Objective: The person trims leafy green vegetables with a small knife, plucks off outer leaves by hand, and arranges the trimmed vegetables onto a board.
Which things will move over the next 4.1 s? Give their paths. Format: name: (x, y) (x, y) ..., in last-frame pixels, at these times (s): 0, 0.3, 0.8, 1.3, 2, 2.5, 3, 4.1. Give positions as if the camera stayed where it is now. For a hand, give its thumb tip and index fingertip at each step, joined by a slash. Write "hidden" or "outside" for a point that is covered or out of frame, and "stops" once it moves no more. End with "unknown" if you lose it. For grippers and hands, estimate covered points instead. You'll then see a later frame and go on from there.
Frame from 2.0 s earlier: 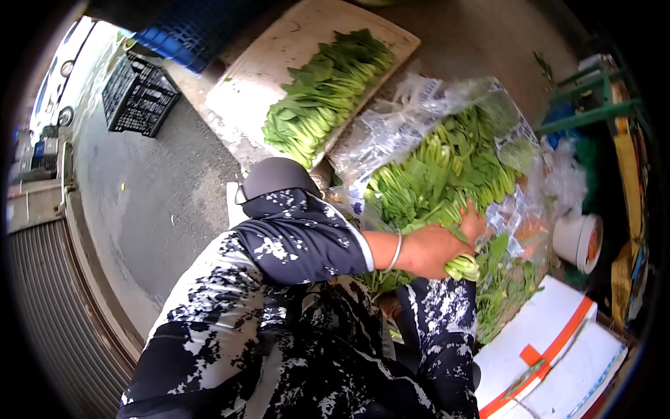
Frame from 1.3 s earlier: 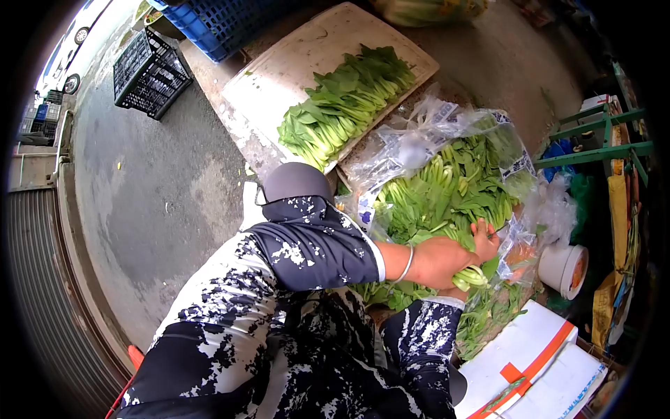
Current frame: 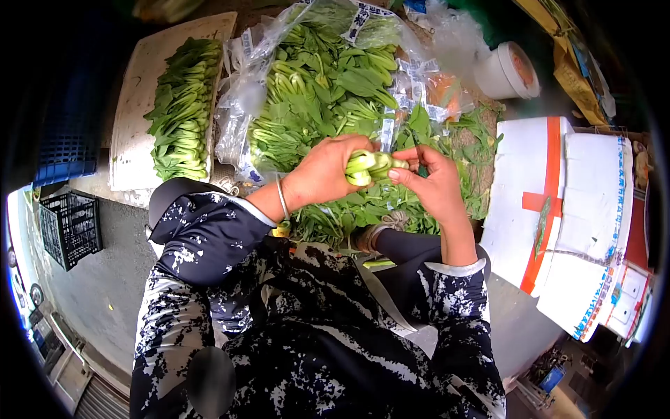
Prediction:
small knife with green handle: hidden (408, 150) (409, 154) (425, 143) (442, 132) (431, 171) (421, 161) (454, 147)
bunch of bok choy: (367, 168) (372, 150) (373, 153) (362, 158) (362, 166) (367, 176) (362, 178) (367, 189)
left hand: (373, 184)/(372, 157) (381, 168)/(364, 148) (380, 175)/(370, 148) (367, 172)/(365, 148) (355, 181)/(376, 151) (370, 188)/(385, 159) (366, 188)/(385, 157) (375, 165)/(405, 156)
right hand: (392, 174)/(397, 156) (413, 154)/(404, 135) (412, 164)/(410, 142) (412, 127)/(424, 125) (425, 138)/(435, 124) (430, 155)/(417, 141) (426, 165)/(413, 144) (435, 149)/(434, 131)

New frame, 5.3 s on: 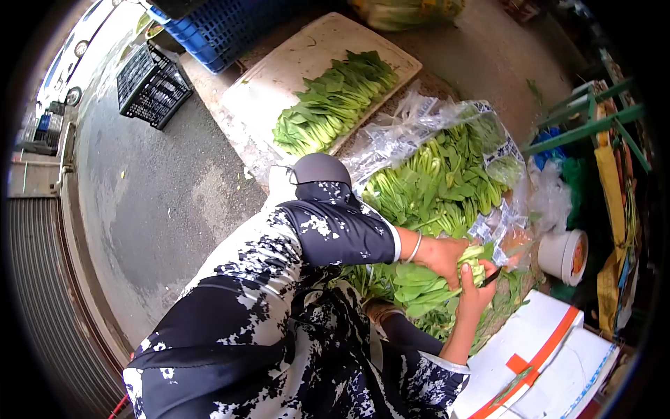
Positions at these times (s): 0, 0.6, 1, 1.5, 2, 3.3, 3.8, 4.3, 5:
small knife with green handle: (490, 279) (502, 286) (504, 271) (499, 274) hidden (447, 54) (507, 224) (506, 218) (505, 282)
bunch of bok choy: (445, 278) (454, 275) (461, 272) (459, 271) (499, 262) (393, 57) stops
bunch of bok choy: hidden hidden hidden hidden hidden hidden (487, 195) (490, 196) (481, 256)
left hand: (453, 287)/(464, 254) (460, 287)/(474, 249) (461, 278)/(459, 258) (456, 278)/(450, 254) (476, 238)/(481, 203) (384, 205)/(397, 195) (387, 264)/(406, 251) (404, 237)/(411, 231) (464, 284)/(481, 258)
right hand: (462, 266)/(478, 261) (480, 266)/(494, 254) (476, 256)/(500, 237) (471, 259)/(492, 248) (522, 250)/(533, 249) (434, 46)/(432, 51) (497, 223)/(496, 220) (492, 202)/(498, 209) (475, 272)/(502, 248)

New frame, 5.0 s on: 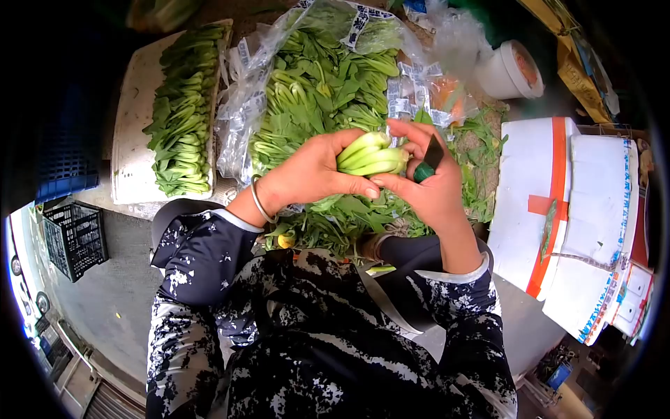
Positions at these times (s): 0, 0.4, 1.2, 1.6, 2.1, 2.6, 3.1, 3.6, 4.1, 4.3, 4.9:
small knife with green handle: (429, 160) (403, 150) (413, 145) (397, 142) (395, 133) (432, 113) (420, 127) (497, 137) (422, 146) (397, 150) (387, 164)
bunch of bok choy: (368, 156) (371, 144) (375, 136) (373, 133) (370, 133) (386, 142) (375, 163) (349, 146) (354, 153) (351, 153) (356, 202)
left hand: (377, 200)/(384, 151) (386, 170)/(382, 134) (370, 149)/(378, 121) (366, 143)/(374, 118) (365, 146)/(371, 119) (366, 142)/(390, 116) (381, 149)/(382, 133) (340, 112)/(353, 107) (338, 137)/(360, 110) (337, 140)/(361, 108) (363, 210)/(378, 140)
right hand: (380, 176)/(394, 124) (404, 162)/(403, 130) (413, 156)/(416, 124) (399, 155)/(399, 120) (399, 147)/(392, 121) (436, 118)/(425, 100) (403, 128)/(397, 124) (484, 134)/(476, 125) (451, 131)/(449, 125) (395, 148)/(389, 143) (362, 196)/(359, 160)

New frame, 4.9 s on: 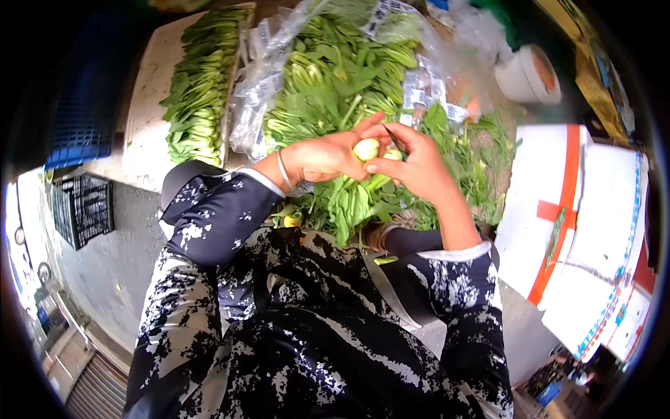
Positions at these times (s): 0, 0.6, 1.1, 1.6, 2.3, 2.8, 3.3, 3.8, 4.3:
small knife with green handle: (394, 139) (413, 110) (425, 92) (433, 109) (448, 142) (429, 132) (432, 133) (429, 137) (434, 135)
bunch of bok choy: (362, 173) (433, 136) (367, 134) (369, 149) (390, 170) (391, 145) (392, 148) (390, 159) (391, 161)
left hand: (368, 181)/(387, 120) (359, 118)/(348, 71) (379, 161)/(374, 117) (364, 168)/(371, 143) (389, 196)/(403, 170) (395, 173)/(405, 149) (394, 168)/(403, 148) (385, 178)/(401, 158) (384, 181)/(402, 161)
right hand: (368, 167)/(367, 135) (457, 130)/(463, 122) (404, 93)/(404, 93) (395, 100)/(406, 85) (410, 163)/(419, 125) (429, 144)/(430, 118) (431, 144)/(432, 124) (430, 149)/(431, 123) (433, 149)/(432, 130)

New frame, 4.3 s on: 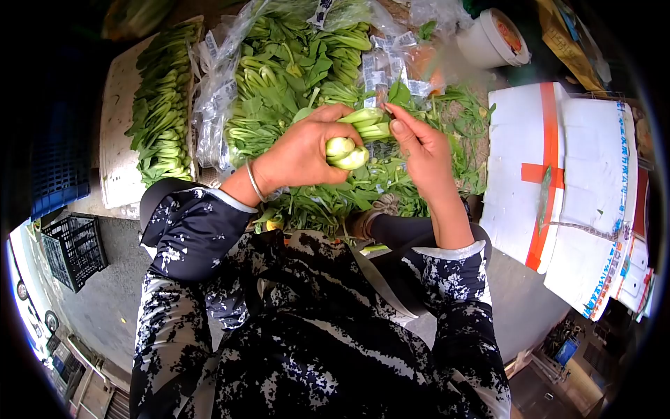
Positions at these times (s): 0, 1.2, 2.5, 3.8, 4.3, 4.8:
small knife with green handle: (388, 113) (464, 122) (207, 41) hidden hidden (325, 119)
bunch of bok choy: (348, 149) (305, 144) (156, 133) (155, 98) stops
left hand: (344, 170)/(359, 147) (327, 125)/(334, 110) (181, 104)/(139, 75) (202, 124)/(198, 109) outside outside
right hand: (389, 128)/(386, 109) (445, 121)/(439, 106) (185, 66)/(198, 60) (324, 101)/(326, 88) (433, 147)/(434, 133) (308, 135)/(307, 128)

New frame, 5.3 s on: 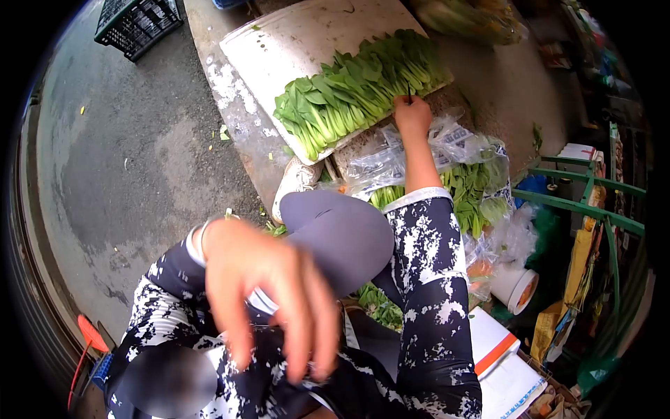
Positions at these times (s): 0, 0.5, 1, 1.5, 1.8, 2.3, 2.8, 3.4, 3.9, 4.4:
small knife with green handle: (409, 95) hidden hidden hidden hidden (440, 286) hidden hidden (466, 334) (481, 319)
white rectangular board: (331, 68) (331, 68) (331, 68) (340, 60) (335, 64) (379, 87) stops
small bunch of bok choy: hidden hidden hidden hidden hidden (437, 245) (434, 243) (448, 260) (468, 326) (476, 308)
left hand: (240, 369)/(287, 366) (374, 125)/(376, 97) (297, 167)/(293, 160) (299, 153)/(295, 140) (261, 140)/(261, 130) (550, 255)/(561, 224) (473, 250)/(473, 241) (469, 259)/(475, 245) (443, 316)/(473, 305) (456, 309)/(469, 294)
right hand: (396, 98)/(400, 101) (393, 97)/(395, 103) (480, 308)/(491, 315) (452, 327)/(453, 325) (449, 328)/(449, 326) (433, 285)/(433, 281) (427, 249)/(444, 239) (437, 271)/(441, 269) (484, 329)/(458, 321) (478, 327)/(486, 312)

